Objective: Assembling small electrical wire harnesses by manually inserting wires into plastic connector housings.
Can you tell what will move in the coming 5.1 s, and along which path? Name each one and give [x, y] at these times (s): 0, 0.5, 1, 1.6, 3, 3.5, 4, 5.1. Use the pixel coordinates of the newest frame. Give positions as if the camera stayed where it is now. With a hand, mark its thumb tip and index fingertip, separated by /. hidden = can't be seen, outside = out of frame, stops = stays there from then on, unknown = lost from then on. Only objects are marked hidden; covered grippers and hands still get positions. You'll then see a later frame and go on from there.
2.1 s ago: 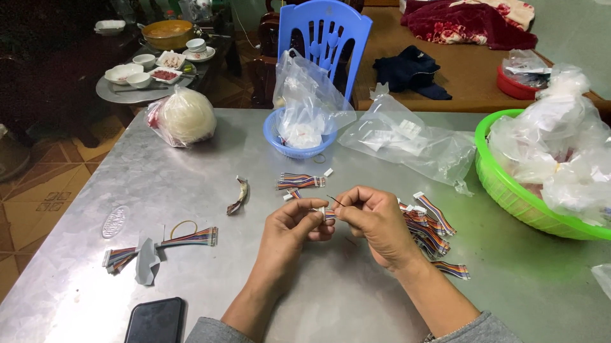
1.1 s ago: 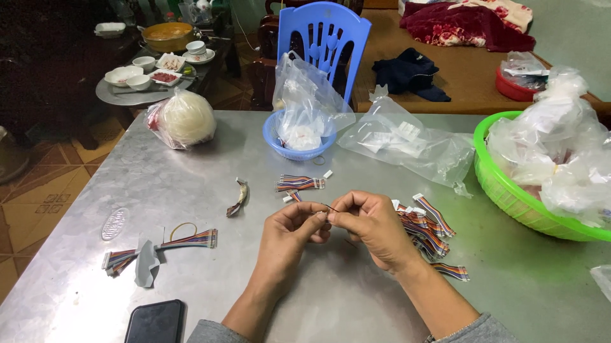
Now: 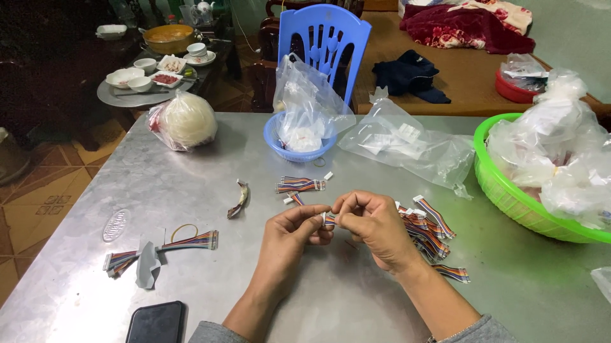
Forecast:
multicolored wire harness: [330, 220] [328, 220] [380, 232] hidden hidden hidden hidden hidden
multicolored wire harness: [301, 184] [301, 184] [301, 184] [287, 196] [339, 201] [334, 207] [329, 203] [334, 205]
left hand: [320, 217]/[330, 209] [318, 217]/[327, 208] [282, 206]/[293, 192] [273, 213]/[281, 194] [339, 231]/[324, 221] [329, 230]/[323, 215] [321, 220]/[326, 218] [325, 223]/[325, 237]
right hand: [338, 220]/[346, 224] [331, 217]/[337, 223] [368, 219]/[380, 221] [308, 204]/[300, 197] [327, 199]/[342, 214] [324, 200]/[330, 214] [316, 215]/[312, 216] [320, 218]/[325, 222]

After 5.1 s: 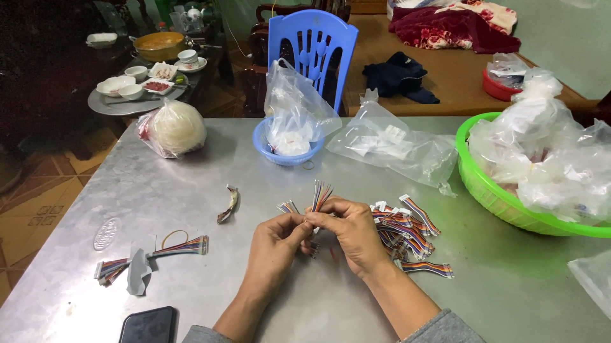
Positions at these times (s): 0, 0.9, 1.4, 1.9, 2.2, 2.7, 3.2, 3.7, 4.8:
multicolored wire harness: [318, 203] [312, 198] [331, 196] [326, 197] [322, 203] [318, 208] [319, 208] [326, 207] [319, 214]
small white connector housing: hidden hidden hidden hidden [304, 216] [298, 210] [298, 216] [293, 209] [303, 210]
left hand: [312, 221]/[312, 234] [312, 219]/[315, 225] [320, 239]/[323, 218] [305, 233]/[313, 225] [300, 217]/[306, 214] [297, 214]/[300, 203] [305, 220]/[302, 209] [290, 211]/[297, 196] [298, 211]/[304, 201]
right hand: [307, 216]/[312, 220] [309, 208]/[312, 210] [323, 192]/[324, 198] [320, 206]/[321, 208] [311, 211]/[321, 217] [308, 216]/[317, 216] [307, 219]/[314, 217] [312, 216]/[314, 218] [306, 220]/[310, 222]

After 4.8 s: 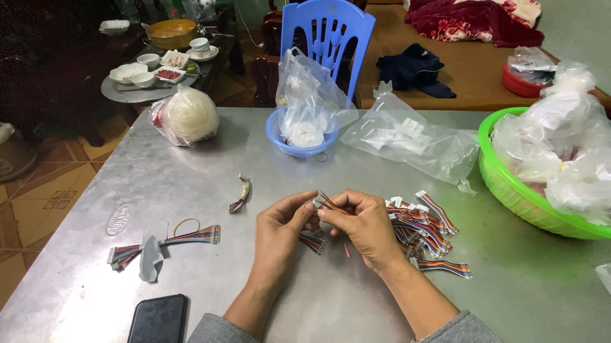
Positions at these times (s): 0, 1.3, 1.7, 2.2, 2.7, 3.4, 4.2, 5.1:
right hand: [320, 212]/[324, 215] [329, 208]/[332, 211] [327, 209]/[330, 210] [323, 212]/[332, 213] [324, 209]/[334, 213] [331, 210]/[346, 214] [326, 208]/[332, 211] [331, 208]/[335, 210]

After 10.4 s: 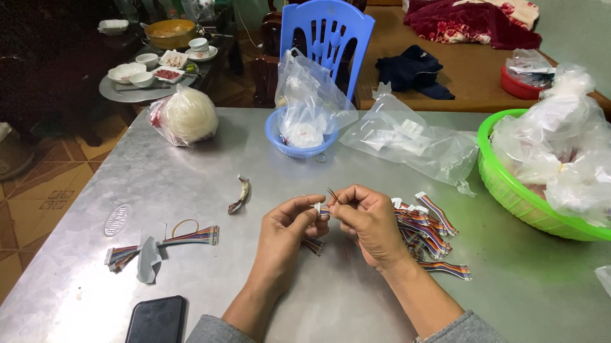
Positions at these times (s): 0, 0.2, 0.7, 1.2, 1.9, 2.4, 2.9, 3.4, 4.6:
right hand: [332, 208]/[340, 212] [334, 209]/[343, 213] [331, 210]/[341, 215] [325, 211]/[336, 215] [327, 209]/[334, 212] [332, 210]/[342, 215] [326, 210]/[335, 215] [322, 206]/[327, 211] [332, 214]/[337, 218]

